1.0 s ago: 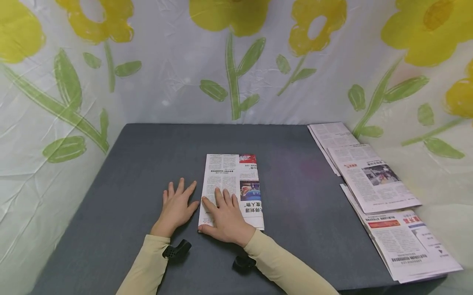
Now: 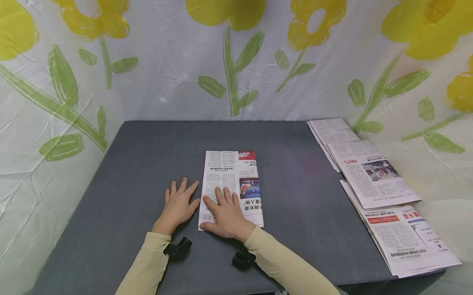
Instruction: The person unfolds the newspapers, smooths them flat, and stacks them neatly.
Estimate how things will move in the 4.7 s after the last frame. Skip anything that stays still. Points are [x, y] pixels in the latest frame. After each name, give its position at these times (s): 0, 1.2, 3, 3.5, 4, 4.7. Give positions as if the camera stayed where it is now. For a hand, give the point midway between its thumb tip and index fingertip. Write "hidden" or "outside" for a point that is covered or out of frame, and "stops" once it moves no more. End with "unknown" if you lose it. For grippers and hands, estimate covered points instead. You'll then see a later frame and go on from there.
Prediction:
newspaper with city skyline photos: hidden [231, 188] hidden [262, 187] stops

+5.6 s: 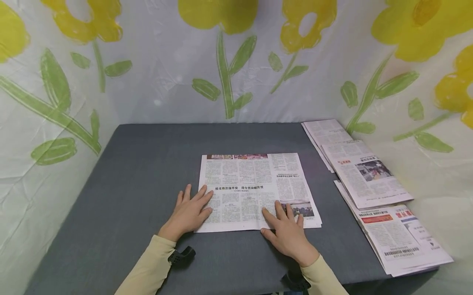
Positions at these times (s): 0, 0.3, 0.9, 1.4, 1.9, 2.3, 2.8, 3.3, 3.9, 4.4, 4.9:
newspaper with city skyline photos: [255, 190] [254, 191] [249, 192] [243, 191] [235, 186] [233, 185] [234, 187] [234, 187] [232, 175] stops
right hand: [258, 218] [259, 213] [267, 203] [262, 199] [254, 177] [248, 168] unknown

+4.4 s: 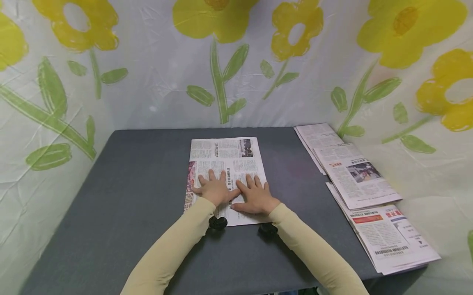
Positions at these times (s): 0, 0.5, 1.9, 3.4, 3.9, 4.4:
newspaper with city skyline photos: [227, 178] [227, 177] [227, 177] [225, 175] [216, 175] [191, 177]
left hand: [227, 180] [227, 179] [255, 205] [231, 192] [173, 180] [128, 198]
right hand: [230, 193] [246, 192] [256, 188] [254, 188] unknown

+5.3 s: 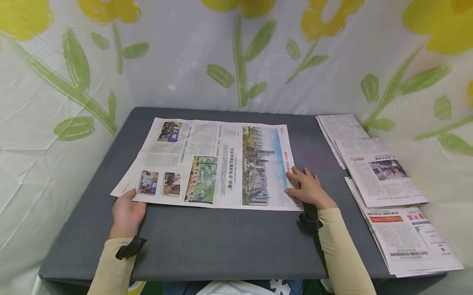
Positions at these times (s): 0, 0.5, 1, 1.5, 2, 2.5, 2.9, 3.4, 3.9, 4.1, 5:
newspaper with city skyline photos: [214, 161] [214, 161] [214, 161] [213, 162] [207, 178] [224, 190] [226, 188] [226, 178] stops
left hand: [127, 184] [138, 154] [214, 157] [214, 159] [207, 172] [214, 194] [217, 187] unknown
right hand: [282, 181] [276, 176] [239, 188] [240, 190] [251, 177] [246, 162] [236, 168] [222, 188] [209, 210] [200, 219] [198, 220]

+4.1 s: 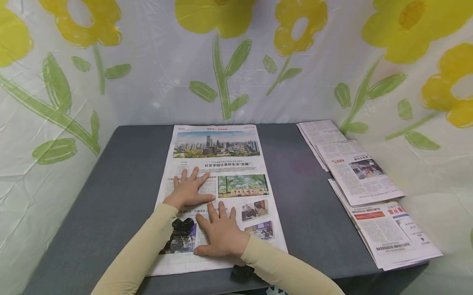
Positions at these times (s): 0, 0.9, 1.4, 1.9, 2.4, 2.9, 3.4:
left hand: [207, 184] [168, 228] [167, 243] [161, 239] [163, 239] [165, 242] unknown

